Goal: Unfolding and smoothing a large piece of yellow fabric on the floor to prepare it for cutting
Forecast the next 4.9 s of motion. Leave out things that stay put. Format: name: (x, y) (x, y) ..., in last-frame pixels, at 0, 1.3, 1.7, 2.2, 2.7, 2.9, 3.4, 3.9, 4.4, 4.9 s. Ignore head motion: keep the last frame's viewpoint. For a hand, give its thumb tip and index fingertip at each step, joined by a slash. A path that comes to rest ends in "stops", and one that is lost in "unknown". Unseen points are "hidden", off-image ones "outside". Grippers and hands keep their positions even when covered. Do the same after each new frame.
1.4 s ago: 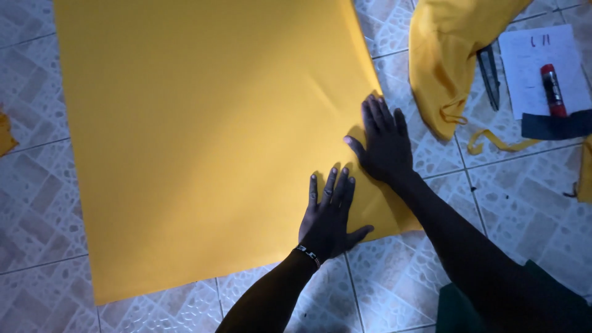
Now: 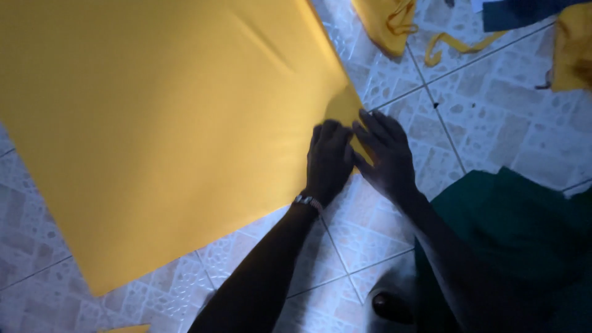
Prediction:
large yellow fabric sheet: (171, 97) (177, 87) (181, 83) (185, 85) (187, 83) stops
left hand: (347, 146)/(353, 135) (370, 135)/(357, 146) (369, 141)/(356, 150) (372, 137)/(359, 150) (382, 131)/(359, 152) (374, 135)/(355, 150) (373, 137)/(355, 151) (370, 135)/(353, 150) stops
right hand: (349, 149)/(352, 124) (374, 153)/(381, 150) (378, 144)/(386, 147) (378, 146)/(388, 149) (376, 149)/(383, 150) (381, 147)/(387, 148) (375, 141)/(386, 144) (379, 143)/(388, 143) (376, 147)/(385, 150) (376, 144)/(387, 143)

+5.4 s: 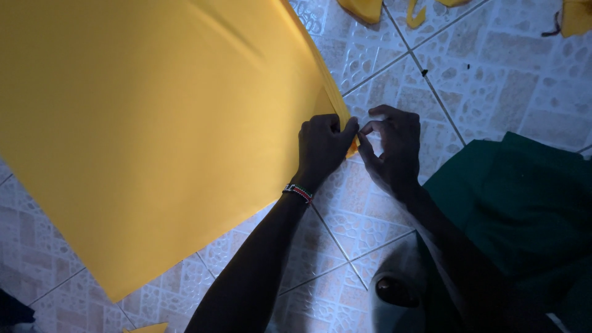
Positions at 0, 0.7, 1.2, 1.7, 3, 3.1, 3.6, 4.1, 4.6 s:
large yellow fabric sheet: (159, 93) (166, 119) (164, 136) (129, 124) (156, 99) (156, 99) (151, 113) (146, 121) (128, 115)
left hand: (358, 117)/(338, 141) (355, 134)/(359, 119) (247, 199)/(242, 190) (171, 238)/(136, 242) (116, 183)/(73, 182) (116, 183)/(73, 182) (133, 180)/(85, 174) (278, 152)/(230, 111) (270, 141)/(230, 106)
right hand: (358, 133)/(367, 136) (349, 138)/(359, 120) (337, 140)/(334, 127) (379, 158)/(375, 137) (234, 52)/(230, 3) (235, 52)/(230, 4) (238, 53)/(233, 6) (246, 54)/(247, 4) (286, 148)/(283, 104)

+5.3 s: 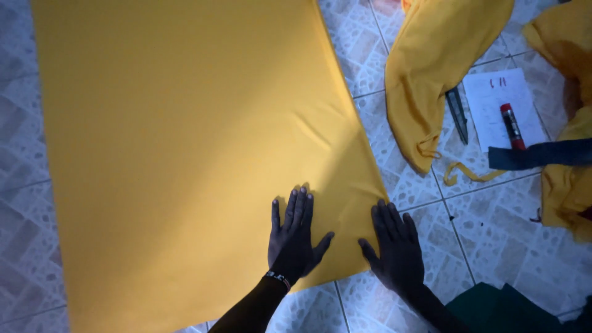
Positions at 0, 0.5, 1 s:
left hand: (332, 232)/(310, 194) (331, 234)/(309, 195) outside
right hand: (360, 241)/(374, 208) (366, 239)/(373, 210) outside/(316, 329)

